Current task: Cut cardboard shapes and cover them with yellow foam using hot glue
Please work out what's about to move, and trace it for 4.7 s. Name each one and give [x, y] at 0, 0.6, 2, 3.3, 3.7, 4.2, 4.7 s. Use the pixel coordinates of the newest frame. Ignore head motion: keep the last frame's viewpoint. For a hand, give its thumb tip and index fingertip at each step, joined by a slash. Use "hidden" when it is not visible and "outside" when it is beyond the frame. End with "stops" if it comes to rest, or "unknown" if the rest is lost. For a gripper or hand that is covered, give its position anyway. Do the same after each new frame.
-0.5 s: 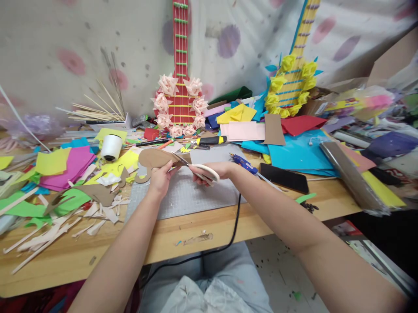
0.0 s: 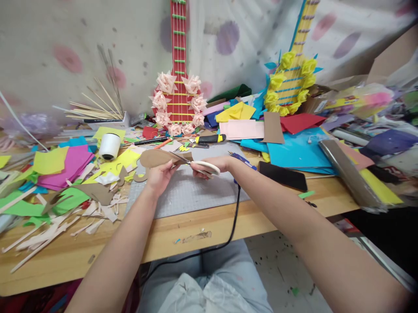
teardrop-shaped brown cardboard: [155, 158] [158, 159] [160, 161] [165, 160] [171, 162] stops
brown cardboard offcut: [185, 156] [187, 159] [188, 159] [192, 159] [197, 159] stops

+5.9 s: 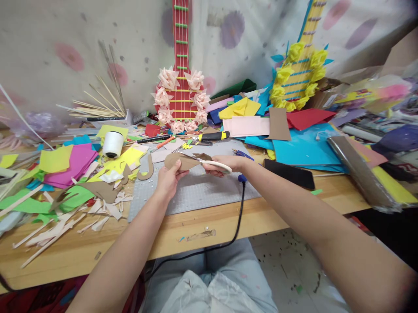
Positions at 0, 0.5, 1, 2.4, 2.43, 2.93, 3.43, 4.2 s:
white-handled scissors: [206, 163] [206, 162] [203, 161] [208, 160] [208, 160] [209, 153] [209, 157] [211, 157]
teardrop-shaped brown cardboard: [180, 162] [185, 164] [183, 164] [188, 166] [188, 166] [182, 169] [179, 175] [175, 184]
brown cardboard offcut: [204, 156] [205, 154] [203, 154] [206, 154] [206, 154] [199, 155] [199, 156] [110, 189]
left hand: [181, 160]/[181, 159] [188, 162]/[188, 160] [187, 162]/[187, 161] [190, 164]/[190, 162] [191, 165]/[190, 162] [187, 167]/[183, 165] [196, 165]/[195, 164] [102, 176]/[100, 173]
right hand: [201, 168]/[210, 176] [201, 168]/[209, 174] [196, 162]/[204, 173] [202, 166]/[213, 170] [202, 167]/[213, 171] [208, 155]/[212, 165] [209, 159]/[209, 169] [208, 159]/[209, 168]

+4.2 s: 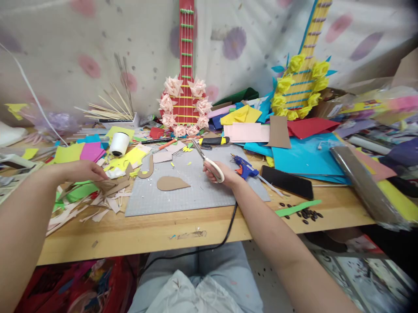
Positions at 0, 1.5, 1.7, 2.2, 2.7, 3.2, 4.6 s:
white-handled scissors: [206, 160] [207, 161] [208, 158] [209, 157] [204, 159] [202, 166] [199, 167]
teardrop-shaped brown cardboard: [171, 183] [186, 163] [183, 162] [180, 160] [173, 161] [163, 160] [161, 161]
left hand: [106, 172]/[104, 169] [187, 165]/[185, 164] [187, 165]/[184, 164] [184, 164]/[180, 163] [187, 166]/[186, 164] [177, 161]/[176, 158] [176, 162]/[175, 158]
right hand: [203, 162]/[205, 171] [196, 170]/[202, 165] [197, 168]/[203, 164] [197, 168]/[204, 163] [192, 169]/[200, 166] [197, 174]/[205, 174] [194, 175]/[205, 181]

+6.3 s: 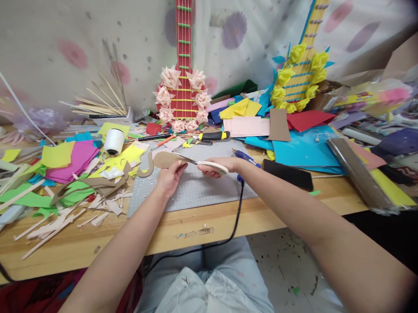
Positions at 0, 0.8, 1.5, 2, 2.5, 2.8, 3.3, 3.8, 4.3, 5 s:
white-handled scissors: [201, 163] [200, 163] [202, 156] [202, 144] [219, 143] [220, 142] [222, 143] [225, 144] stops
teardrop-shaped brown cardboard: [167, 160] [166, 160] [162, 157] [174, 146] [193, 136] [194, 136] [198, 134] [202, 130] [203, 129] [205, 131]
left hand: [182, 161]/[179, 157] [180, 160]/[177, 156] [177, 157]/[175, 156] [180, 159]/[180, 160] [207, 177]/[201, 161] [191, 174]/[197, 163] [169, 168]/[170, 168] [177, 146]/[173, 145] [181, 145]/[181, 142] [179, 184]/[172, 169]
right hand: [194, 169]/[206, 175] [194, 170]/[205, 174] [196, 161]/[202, 167] [190, 154]/[197, 150] [205, 147]/[211, 147] [206, 147]/[212, 146] [209, 146]/[214, 146] [212, 144]/[216, 146] stops

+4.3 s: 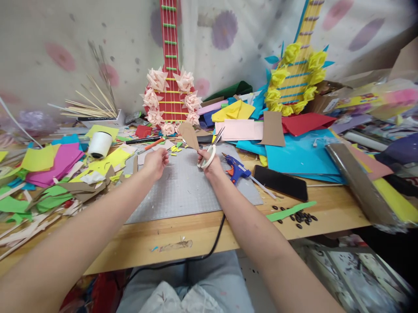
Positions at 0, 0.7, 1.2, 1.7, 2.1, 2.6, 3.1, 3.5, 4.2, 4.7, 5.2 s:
white-handled scissors: [213, 149] [214, 150] [212, 149] [212, 149] [212, 148] [207, 148] [195, 152] [191, 157] [193, 164] [191, 153] [206, 151]
teardrop-shaped brown cardboard: [188, 134] [191, 136] [186, 137] [187, 136] [186, 136] [180, 142] [166, 154] [148, 152] [148, 154] [179, 159] [190, 154]
hook-shaped brown cardboard: [135, 165] [135, 165] [135, 165] [126, 163] [128, 155] [126, 155] stops
small pale pink rectangular piece: [142, 158] [142, 158] [142, 158] [142, 158] [142, 158] [142, 158] [142, 158] [142, 158] [142, 158] [142, 158] [152, 157]
left hand: [165, 150]/[166, 146] [161, 191]/[156, 174] [176, 192]/[177, 174] [128, 166]/[123, 166] [128, 160]/[125, 161] [158, 148]/[150, 137] [174, 160]/[174, 162] [156, 152]/[158, 157] [159, 155]/[161, 156] [180, 168]/[180, 171] [152, 165]/[156, 158]
right hand: [198, 149]/[202, 151] [199, 150]/[205, 152] [197, 152]/[204, 152] [197, 151]/[203, 151] [197, 151]/[203, 151] [193, 153]/[199, 152] [181, 160]/[191, 157] [183, 166]/[194, 167] [186, 176]/[198, 176] [179, 165]/[188, 160] [192, 157]/[197, 157]

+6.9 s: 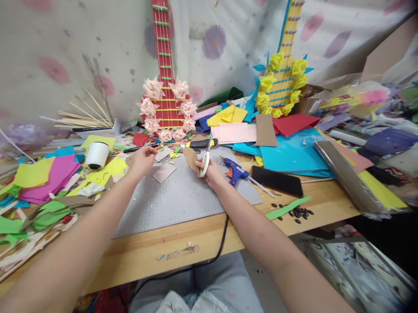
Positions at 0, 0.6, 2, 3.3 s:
white-handled scissors: [208, 154] [197, 157] [198, 157] [201, 157]
teardrop-shaped brown cardboard: [191, 159] [183, 161] [161, 162] [161, 158]
left hand: [154, 157]/[157, 154] [169, 173]/[170, 173] [167, 166]/[166, 169] [167, 162]/[164, 170]
right hand: [194, 162]/[199, 161] [186, 166]/[194, 161] [188, 165]/[193, 163] [196, 157]/[195, 165]

